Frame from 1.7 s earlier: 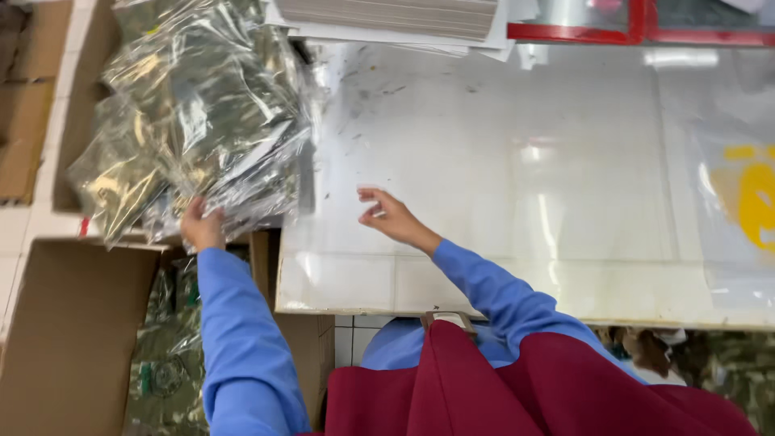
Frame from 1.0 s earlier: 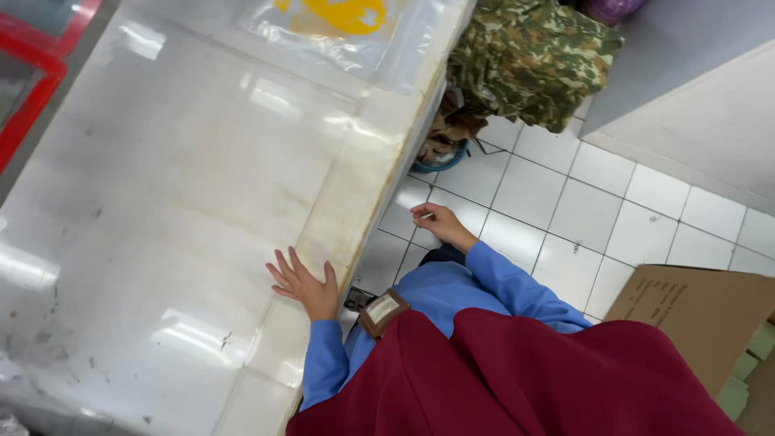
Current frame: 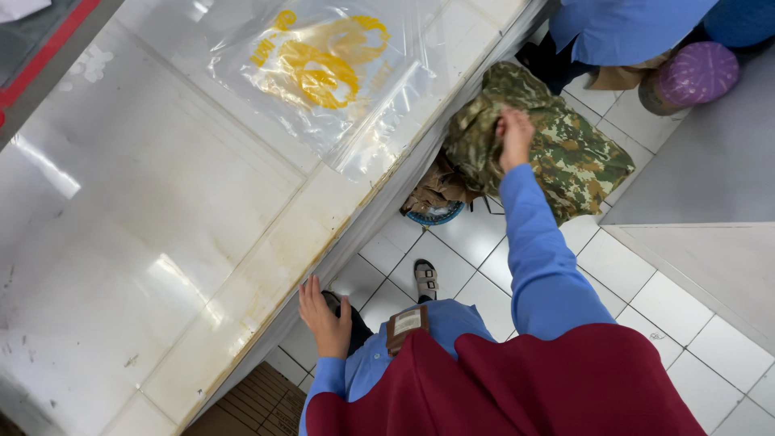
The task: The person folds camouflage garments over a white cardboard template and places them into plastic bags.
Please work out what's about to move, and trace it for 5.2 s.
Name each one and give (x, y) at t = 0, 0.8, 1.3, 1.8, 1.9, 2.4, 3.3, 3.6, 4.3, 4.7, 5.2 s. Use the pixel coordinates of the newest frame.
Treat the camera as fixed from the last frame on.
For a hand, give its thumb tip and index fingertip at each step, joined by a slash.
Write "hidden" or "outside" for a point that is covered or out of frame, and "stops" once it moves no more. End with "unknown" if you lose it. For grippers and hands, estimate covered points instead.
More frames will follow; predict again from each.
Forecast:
camouflage T-shirt: (533, 139) (384, 346) outside outside (23, 347) (109, 269) (141, 261) stops
left hand: (345, 303)/(316, 283) (404, 367)/(398, 349) outside outside outside (178, 328)/(135, 310) (146, 357)/(107, 368) (135, 352)/(100, 367) outside outside outside
right hand: (505, 111)/(504, 115) (414, 333)/(354, 305) (282, 295)/(310, 279) (258, 152)/(229, 162) (287, 190)/(255, 193) (203, 252)/(197, 222) (257, 234)/(248, 205) (228, 212)/(224, 180) (233, 209)/(231, 178) stops

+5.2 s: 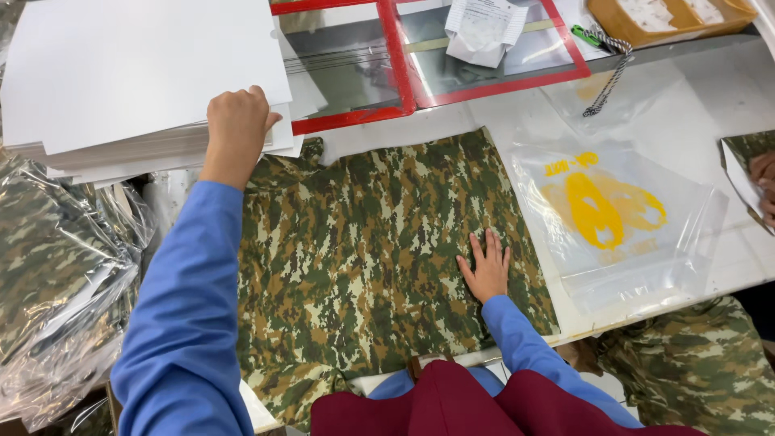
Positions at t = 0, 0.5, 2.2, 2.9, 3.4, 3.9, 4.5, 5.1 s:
white cardboard template: (145, 67) (141, 66) (419, 251) (301, 264) (292, 270) (290, 278) (292, 275) (302, 263)
left hand: (252, 118)/(253, 120) (224, 108)/(238, 117) (220, 192)/(175, 185) (261, 351)/(224, 356) (224, 322)/(219, 334) (220, 323)/(218, 334) (227, 325)/(217, 332) (261, 387)/(219, 428)
right hand: (458, 260)/(471, 236) (459, 260)/(471, 236) (492, 257)/(493, 246) (375, 269)/(382, 260) (375, 277)/(385, 272) (374, 286)/(384, 274) (373, 289)/(386, 280) (361, 302)/(357, 268)

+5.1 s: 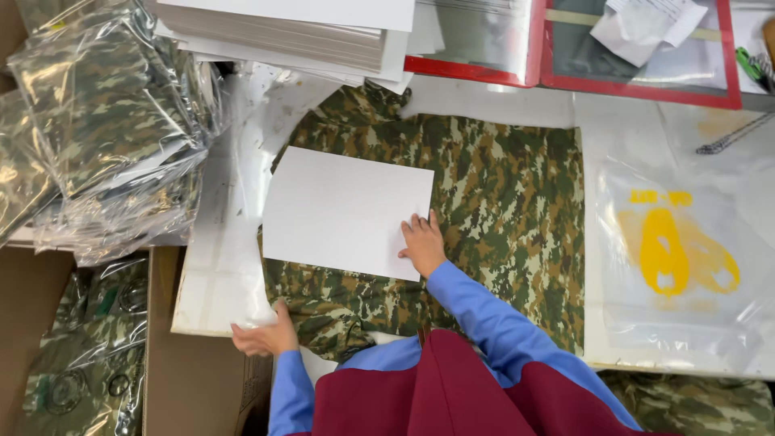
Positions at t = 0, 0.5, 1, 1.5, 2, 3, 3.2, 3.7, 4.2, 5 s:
camouflage T-shirt: (442, 224) (439, 223) (444, 204) (447, 199) (443, 196) (435, 214) (434, 217) (437, 241) (453, 253) (463, 239)
left hand: (283, 306)/(237, 329) (323, 353)/(293, 362) (353, 204)/(340, 184) (346, 191)/(331, 182) (340, 178)/(320, 159) (346, 141)/(317, 102) (347, 144)/(330, 118) (305, 250)/(302, 249) (330, 251)/(326, 252) (345, 257)/(337, 248)
right hand: (396, 259)/(402, 225) (395, 258)/(400, 223) (402, 256)/(400, 225) (476, 309)/(472, 274) (574, 212)/(584, 212) (543, 176)/(552, 126) (543, 176)/(544, 141) (595, 265)/(578, 244) (596, 249)/(603, 246) (395, 248)/(386, 203)

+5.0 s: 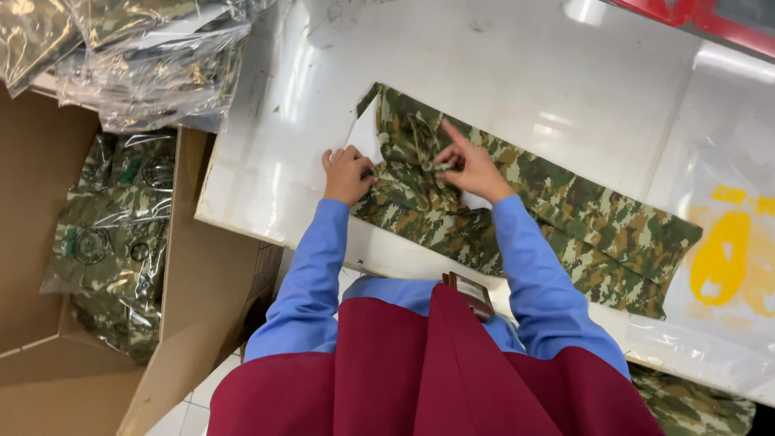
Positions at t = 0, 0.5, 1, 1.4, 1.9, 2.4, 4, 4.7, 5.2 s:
camouflage T-shirt: (521, 200) (513, 205) (509, 209) (513, 213) (504, 207) (505, 204) (504, 208) (509, 196) (521, 203)
left hand: (380, 184)/(374, 172) (388, 168)/(384, 161) (385, 165)/(379, 157) (380, 149)/(378, 150) (380, 150)/(376, 150) (385, 154)/(378, 152) (386, 154)/(376, 151) (377, 160)/(370, 160) (377, 154)/(369, 157)
right hand: (439, 189)/(443, 137) (389, 182)/(398, 160) (390, 173)/(390, 158) (381, 172)/(376, 157) (378, 162)/(375, 155) (363, 201)/(367, 164) unknown

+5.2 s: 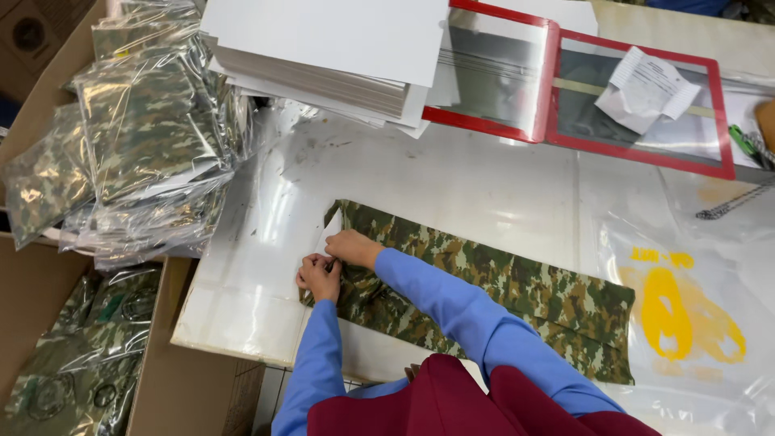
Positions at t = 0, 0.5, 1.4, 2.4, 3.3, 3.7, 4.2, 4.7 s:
camouflage T-shirt: (472, 285) (476, 294) (449, 281) (424, 280) (394, 249) (414, 235) (445, 258) (445, 258)
white cardboard template: (332, 226) (332, 226) (332, 226) (332, 226) (320, 239) (345, 268) (439, 347) (439, 347)
left hand: (341, 260)/(335, 264) (341, 257)/(331, 257) (315, 254)/(314, 255) (397, 303)/(374, 271) (348, 313)/(345, 302) (387, 329)/(378, 294) (364, 302)/(362, 283) (390, 307)/(390, 289)
right hand: (327, 257)/(328, 260) (339, 266)/(306, 256) outside (562, 294)/(578, 293) (406, 325)/(397, 306) (484, 270)/(492, 258) (585, 291)/(603, 283) (650, 274)/(644, 279)

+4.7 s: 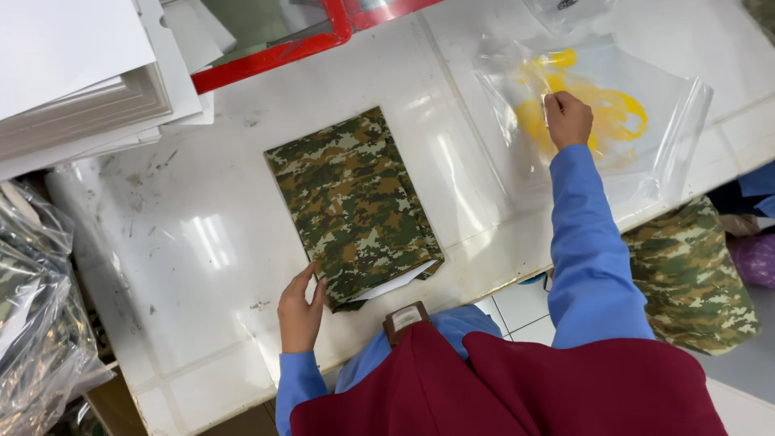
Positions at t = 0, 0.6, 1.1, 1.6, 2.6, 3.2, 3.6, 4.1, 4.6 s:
clear plastic bag with yellow emblem: (557, 115) (313, 196) (325, 212) (324, 214) (324, 233) (325, 207) (304, 240) (289, 272) (297, 262)
left hand: (325, 286)/(316, 269) (330, 265)/(319, 261) (345, 273)/(340, 282) (328, 278)/(337, 286) (330, 304)/(341, 315) (292, 331)/(285, 316) (325, 297)/(328, 281) (349, 324)/(333, 310) (272, 348)/(255, 332)
right hand: (538, 97)/(536, 104) (330, 265)/(319, 249) (344, 276)/(341, 281) (342, 278)/(334, 273) (357, 267)/(347, 272) (387, 267)/(367, 268) (366, 282)/(355, 274) (372, 314)/(354, 293) (393, 256)/(388, 239)

